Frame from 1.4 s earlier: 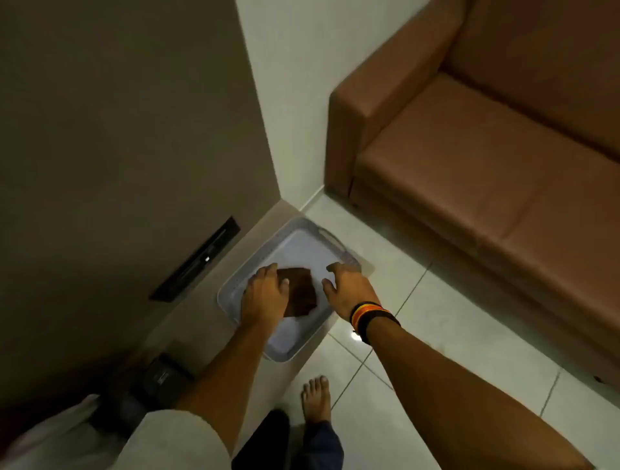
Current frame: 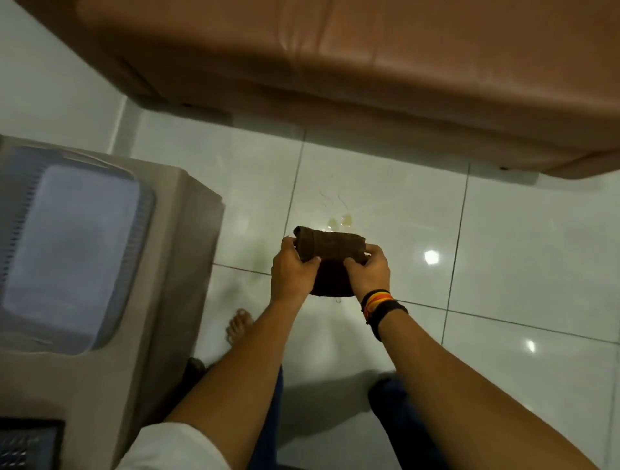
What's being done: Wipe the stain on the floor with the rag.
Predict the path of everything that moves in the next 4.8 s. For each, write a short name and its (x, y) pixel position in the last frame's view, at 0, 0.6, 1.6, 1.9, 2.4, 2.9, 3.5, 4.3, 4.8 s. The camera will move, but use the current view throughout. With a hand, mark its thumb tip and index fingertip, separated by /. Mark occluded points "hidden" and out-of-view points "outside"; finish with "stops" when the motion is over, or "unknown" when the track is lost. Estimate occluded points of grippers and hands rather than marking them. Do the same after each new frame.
dark brown rag: (330, 260) (337, 262) (355, 211) (324, 237) (320, 212) (312, 217) (338, 249) (345, 250) (343, 260)
left hand: (319, 256)/(302, 244) (319, 265)/(303, 243) (310, 269)/(285, 220) (310, 268)/(285, 219) (310, 267)/(285, 219) (310, 266)/(283, 219) (310, 268)/(288, 220) (333, 252)/(327, 237) (339, 258)/(335, 253)
right hand: (349, 260)/(357, 249) (348, 259)/(362, 252) (340, 208)/(356, 192) (315, 243)/(314, 220) (309, 220)/(311, 197) (300, 223)/(303, 201) (326, 253)/(331, 232) (356, 250)/(370, 242) (347, 259)/(351, 260)

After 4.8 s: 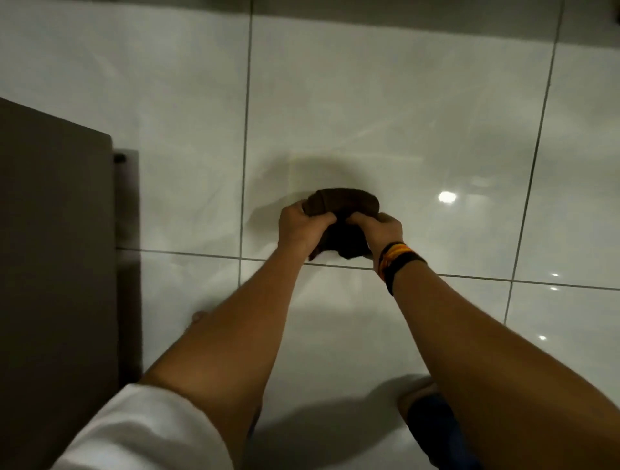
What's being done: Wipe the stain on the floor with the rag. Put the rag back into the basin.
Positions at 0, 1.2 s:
dark brown rag: (342, 222) outside
left hand: (334, 220)/(327, 212) outside
right hand: (348, 220)/(355, 221) outside

